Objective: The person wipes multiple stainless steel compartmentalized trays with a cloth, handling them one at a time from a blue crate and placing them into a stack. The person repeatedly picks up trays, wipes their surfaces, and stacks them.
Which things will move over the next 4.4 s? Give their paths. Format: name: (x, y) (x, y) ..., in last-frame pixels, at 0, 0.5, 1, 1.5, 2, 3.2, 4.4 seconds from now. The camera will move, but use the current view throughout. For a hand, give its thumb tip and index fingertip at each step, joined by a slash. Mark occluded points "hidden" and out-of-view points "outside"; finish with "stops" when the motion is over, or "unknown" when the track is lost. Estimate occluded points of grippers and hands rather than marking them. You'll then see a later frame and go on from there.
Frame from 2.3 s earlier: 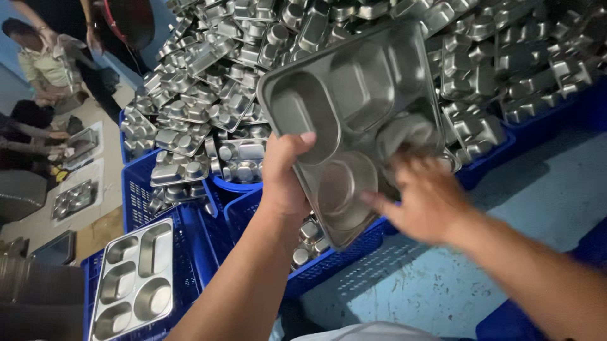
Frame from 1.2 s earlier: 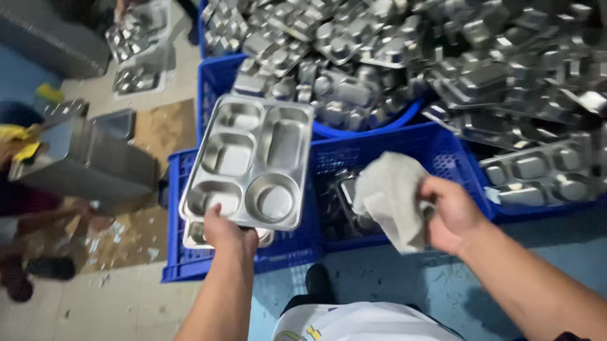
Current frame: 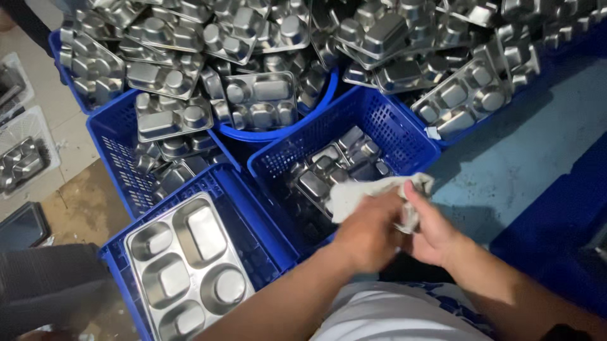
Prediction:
light grey wiping cloth: (375, 197) (428, 176) (421, 171) (417, 185) (494, 215) outside (534, 217)
steel compartment tray: (324, 178) (324, 178) (319, 173) (312, 150) (471, 112) outside (579, 98)
left hand: (394, 228)/(397, 209) (343, 221)/(347, 215) (296, 198)/(298, 197) (318, 159)/(318, 161) (408, 125)/(416, 130) outside outside/(596, 17)
right hand: (405, 185)/(379, 197) (444, 170)/(423, 168) (450, 173)/(431, 174) (436, 190)/(420, 182) (502, 217)/(505, 222) outside (518, 211)/(580, 144)

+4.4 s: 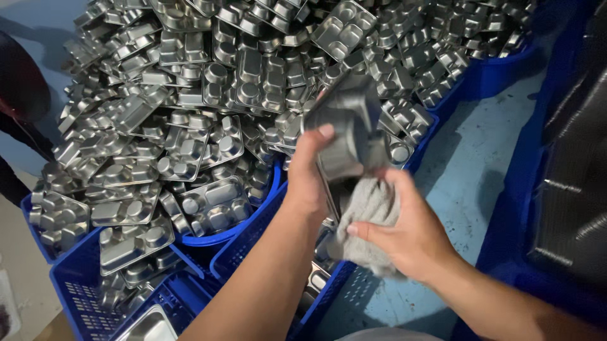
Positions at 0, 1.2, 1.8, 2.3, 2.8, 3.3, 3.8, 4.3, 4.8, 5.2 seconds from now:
light grey wiping cloth: (368, 223) (299, 168) (330, 114) (325, 95) (317, 71) (338, 56) (325, 66) (315, 125) (349, 181) (378, 230)
steel compartment tray: (346, 147) (274, 128) (301, 112) (254, 110) (277, 113) (301, 104) (305, 131) (249, 120) (304, 133) (333, 142)
left hand: (331, 134)/(341, 105) (249, 98)/(257, 86) (271, 81)/(283, 67) (204, 92)/(225, 80) (218, 106)/(247, 91) (252, 96)/(269, 71) (262, 136)/(268, 78) (155, 128)/(184, 98) (317, 222)/(322, 143) (266, 157)/(289, 147)
right hand: (353, 222)/(375, 169) (302, 187)/(294, 142) (328, 148)/(314, 103) (315, 103)/(321, 91) (309, 95)/(310, 67) (355, 22)/(321, 31) (315, 39)/(302, 46) (304, 122)/(288, 134) (340, 123)/(322, 132) (382, 173)/(380, 181)

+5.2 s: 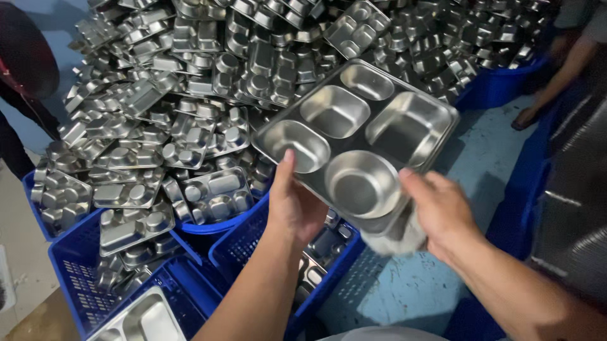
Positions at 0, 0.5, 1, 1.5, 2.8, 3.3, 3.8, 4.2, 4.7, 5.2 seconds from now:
light grey wiping cloth: (398, 237) (427, 187) (439, 217) (468, 177) (369, 240) (153, 264) (207, 293) (238, 291) (259, 250) (348, 210)
steel compartment tray: (356, 142) (405, 179) (450, 194) (421, 181) (348, 281) (220, 261) (168, 255) (167, 311) (154, 319) (154, 319)
left hand: (290, 152)/(312, 144) (377, 159)/(374, 150) (424, 167)/(406, 150) (364, 192)/(381, 174) (297, 269)/(313, 222) (157, 248)/(196, 226) (139, 311)/(137, 299) outside (237, 295)/(226, 276) (315, 217)/(315, 221)
right hand: (407, 178)/(402, 186) (417, 317)/(404, 248) (430, 274)/(389, 236) (499, 166)/(479, 157) (335, 245)/(351, 214) outside/(147, 258) (201, 297)/(207, 272) (242, 287)/(245, 278) (275, 242)/(263, 233) (371, 208)/(355, 202)

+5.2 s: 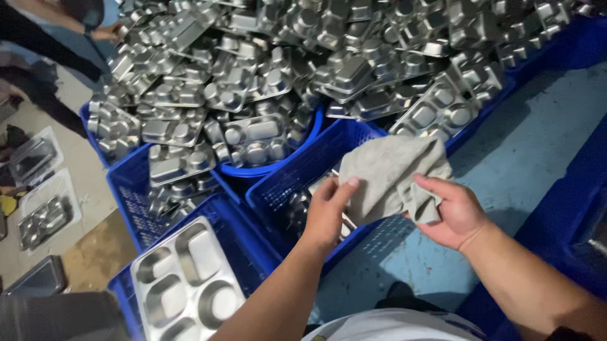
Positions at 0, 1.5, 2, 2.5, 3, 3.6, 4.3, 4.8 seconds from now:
light grey wiping cloth: (394, 175) (442, 153) (430, 168) (432, 161) (412, 170) (420, 201) (382, 189) (382, 198)
left hand: (356, 179)/(354, 182) (379, 150)/(381, 145) (406, 168)/(393, 154) (361, 154)/(357, 145) (361, 162)/(359, 163) (385, 173)/(390, 177) (368, 170)/(372, 180) (379, 169)/(383, 173)
right hand: (421, 175)/(402, 167) (512, 136)/(502, 126) (420, 136)/(423, 125) (483, 153)/(476, 145) (503, 136)/(489, 134) (443, 168)/(438, 167) (407, 206)/(407, 188) (392, 213)/(387, 216)

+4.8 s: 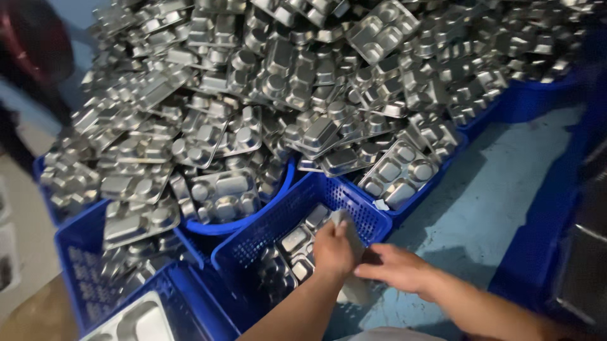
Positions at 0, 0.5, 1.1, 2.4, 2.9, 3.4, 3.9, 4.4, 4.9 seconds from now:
light grey wiping cloth: (349, 251) (396, 244) (398, 250) (386, 285) (436, 287) (524, 309) outside outside outside
steel compartment tray: (276, 272) (276, 272) (276, 272) (303, 250) (403, 224) (506, 234) outside outside hidden
left hand: (344, 222)/(348, 226) (425, 266)/(431, 252) (402, 288)/(410, 257) (299, 257)/(291, 255) (354, 259)/(356, 252) outside/(491, 222) outside/(562, 268) outside/(529, 299) outside
right hand: (358, 266)/(355, 268) (411, 230)/(395, 246) (413, 249)/(398, 253) (407, 285)/(393, 286) (451, 248)/(429, 250) (514, 267)/(496, 235) outside/(591, 274) outside outside

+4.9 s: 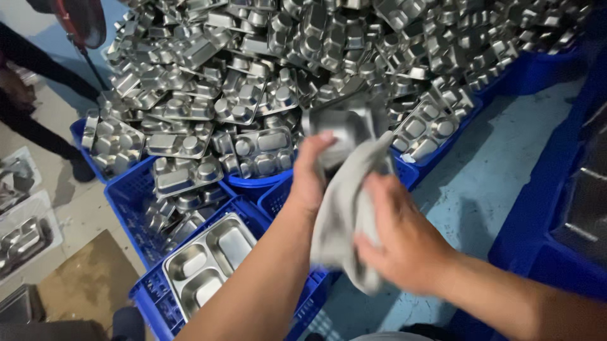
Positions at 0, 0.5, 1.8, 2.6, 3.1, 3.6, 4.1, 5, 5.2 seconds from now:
light grey wiping cloth: (346, 213) (390, 246) (495, 185) (506, 162) (507, 185) (483, 214) (472, 246) (408, 159) (405, 215)
steel compartment tray: (346, 152) (379, 147) (422, 175) (466, 188) (396, 150) (440, 120) (436, 130) (439, 192) (429, 197)
left hand: (330, 139)/(359, 138) (351, 126)/(374, 115) (357, 153)/(397, 129) (440, 226)/(474, 142) (324, 126)/(359, 91) (446, 209)/(469, 111) (442, 242)/(466, 144) (381, 153)/(399, 144) (401, 164)/(400, 142)
right hand: (360, 241)/(362, 182) (389, 233)/(393, 198) (488, 155)/(483, 141) (509, 88)/(493, 76) (452, 174)/(432, 181) (515, 127)/(444, 151) (485, 151)/(473, 139) (375, 241)/(389, 168) (388, 232)/(392, 196)

